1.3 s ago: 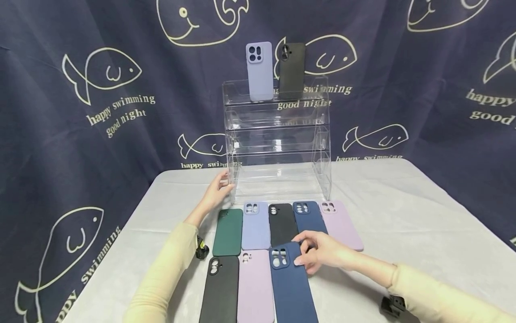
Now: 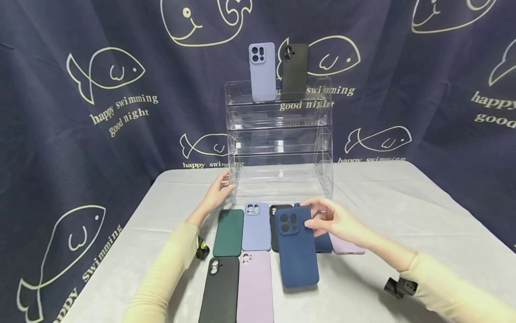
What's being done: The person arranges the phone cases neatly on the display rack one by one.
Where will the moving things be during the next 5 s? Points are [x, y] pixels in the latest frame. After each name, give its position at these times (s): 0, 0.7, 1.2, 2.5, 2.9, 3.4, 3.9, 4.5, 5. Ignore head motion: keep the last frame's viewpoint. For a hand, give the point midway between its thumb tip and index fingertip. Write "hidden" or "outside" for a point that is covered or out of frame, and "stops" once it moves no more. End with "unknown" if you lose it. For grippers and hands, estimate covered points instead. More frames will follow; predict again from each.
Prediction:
navy blue phone case: [297, 247] [301, 214] [303, 185] [307, 114] [307, 101] [307, 86] [302, 89] [302, 96] [300, 95]
right hand: [308, 216] [316, 185] [320, 158] [327, 89] [327, 76] [327, 61] [320, 69] [321, 82] [321, 88]

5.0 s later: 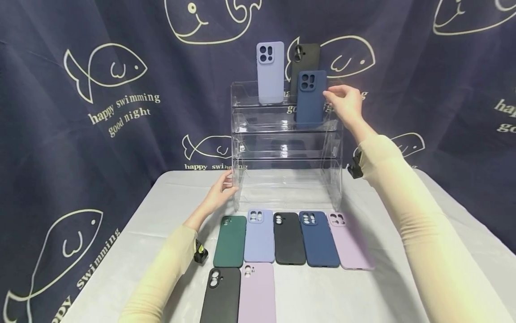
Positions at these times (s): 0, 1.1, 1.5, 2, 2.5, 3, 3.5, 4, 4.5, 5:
right hand: [333, 90] [334, 110] [324, 130] [313, 165] [297, 197] [280, 227] [269, 256] [270, 269] [274, 273] [277, 283]

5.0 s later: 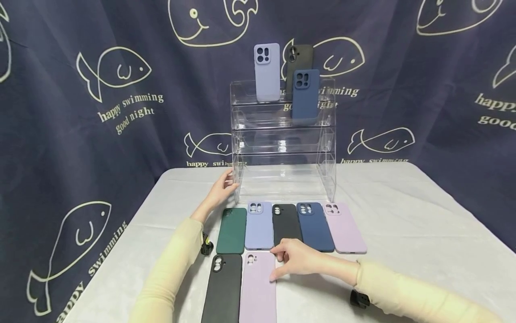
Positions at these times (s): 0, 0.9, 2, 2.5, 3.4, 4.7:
pink phone case: [259, 288] [259, 290] [263, 264] [264, 251] [278, 199] [283, 138]
right hand: [276, 266] [275, 270] [274, 238] [274, 224] [292, 173] [298, 113]

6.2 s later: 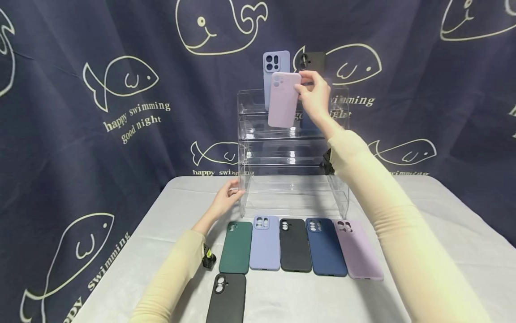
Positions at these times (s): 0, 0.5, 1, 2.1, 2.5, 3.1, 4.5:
pink phone case: [284, 100] [278, 108] stops
right hand: [302, 78] [295, 86] [298, 96] [325, 111] [340, 130] [351, 162] [352, 188]

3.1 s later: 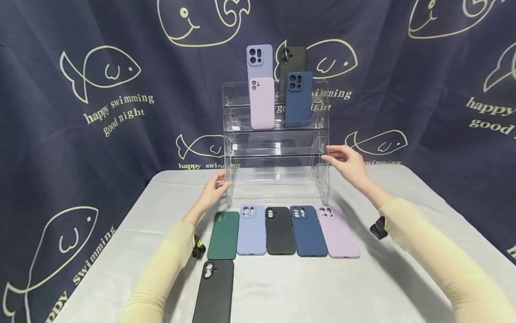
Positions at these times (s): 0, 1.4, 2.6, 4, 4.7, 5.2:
left hand: [233, 178] [234, 178] [226, 189] [212, 263] [211, 265] [214, 252]
right hand: [331, 152] [332, 178] stops

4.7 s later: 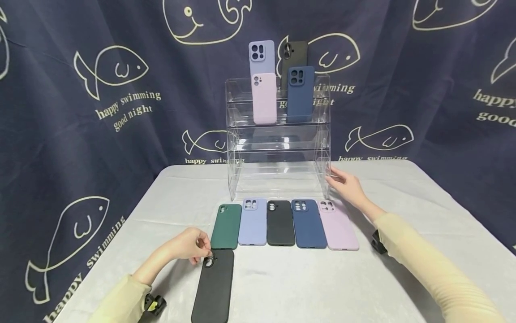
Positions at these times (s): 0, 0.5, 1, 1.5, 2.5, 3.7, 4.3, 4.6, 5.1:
black phone case: [214, 286] [214, 277] [220, 259] [226, 250] [249, 202] [269, 157] [280, 134] [285, 123] [293, 114]
left hand: [213, 255] [216, 242] [227, 230] [232, 220] [245, 179] [264, 135] [274, 113] [279, 102] [287, 93]

